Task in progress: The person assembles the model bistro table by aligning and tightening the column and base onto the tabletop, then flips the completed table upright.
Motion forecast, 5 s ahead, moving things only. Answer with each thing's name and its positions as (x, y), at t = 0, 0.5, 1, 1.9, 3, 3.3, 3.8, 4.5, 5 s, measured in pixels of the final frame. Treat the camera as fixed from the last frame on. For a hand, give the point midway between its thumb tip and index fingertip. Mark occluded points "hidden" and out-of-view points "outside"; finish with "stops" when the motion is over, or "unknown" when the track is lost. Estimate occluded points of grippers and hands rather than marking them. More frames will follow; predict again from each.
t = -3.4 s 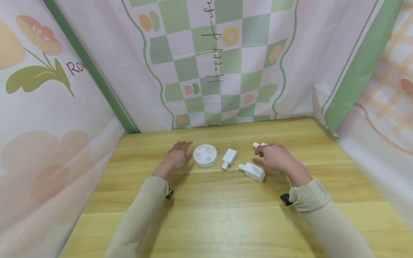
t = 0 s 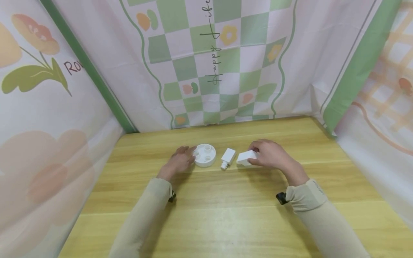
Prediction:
white square threaded leg: (247, 158) (242, 153) (236, 151) (226, 151) (215, 150) (213, 150) (211, 150) (210, 151) (207, 150)
right hand: (258, 156) (253, 153) (247, 151) (235, 149) (224, 149) (222, 149) (218, 149) (221, 149) (213, 151)

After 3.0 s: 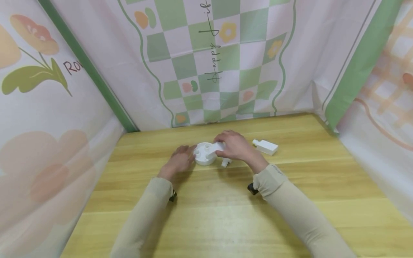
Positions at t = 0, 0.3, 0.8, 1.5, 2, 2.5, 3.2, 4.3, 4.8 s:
white square threaded leg: (216, 148) (213, 149) (211, 149) (211, 149) (207, 149) (203, 148) (207, 148) stops
right hand: (224, 148) (222, 148) (218, 148) (221, 147) (213, 150) (213, 148) (217, 147) (216, 152) (216, 151)

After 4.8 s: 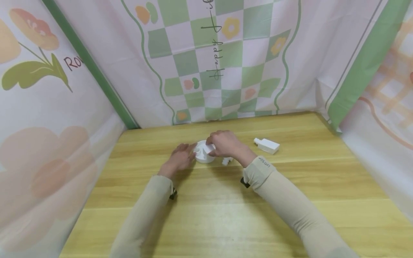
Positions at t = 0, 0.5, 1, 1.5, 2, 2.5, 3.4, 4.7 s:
right hand: (217, 150) (218, 149) (224, 147) (227, 146) (230, 146) (234, 146) (242, 149) (242, 151)

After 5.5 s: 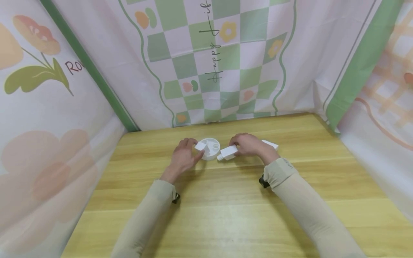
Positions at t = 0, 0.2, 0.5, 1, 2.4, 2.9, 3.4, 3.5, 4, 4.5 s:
white square threaded leg: (228, 152) (228, 151) (229, 149) (226, 144) (219, 144) (218, 144) (220, 145) (218, 144) stops
right hand: (241, 151) (242, 150) (242, 148) (238, 144) (229, 142) (225, 142) (228, 143) (226, 143) (224, 142) (221, 144)

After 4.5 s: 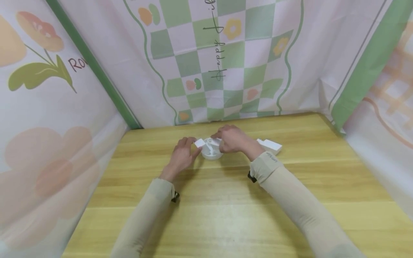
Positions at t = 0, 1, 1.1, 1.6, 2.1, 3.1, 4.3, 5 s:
right hand: (224, 143) (224, 138) (225, 139) (231, 144) (228, 144) (241, 138) (249, 140) (254, 140)

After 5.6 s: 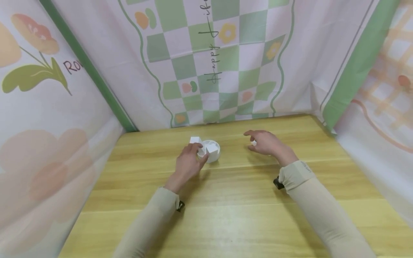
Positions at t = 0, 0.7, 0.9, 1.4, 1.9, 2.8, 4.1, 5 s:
white square threaded leg: (196, 141) (196, 141) (199, 138) (201, 137) (202, 136) (208, 136) stops
white square threaded leg: (212, 150) (212, 150) (210, 149) (210, 148) (207, 148) (203, 147) stops
right hand: (255, 141) (263, 141) (267, 141) (271, 142) (273, 143) (275, 146) (274, 143) (266, 139)

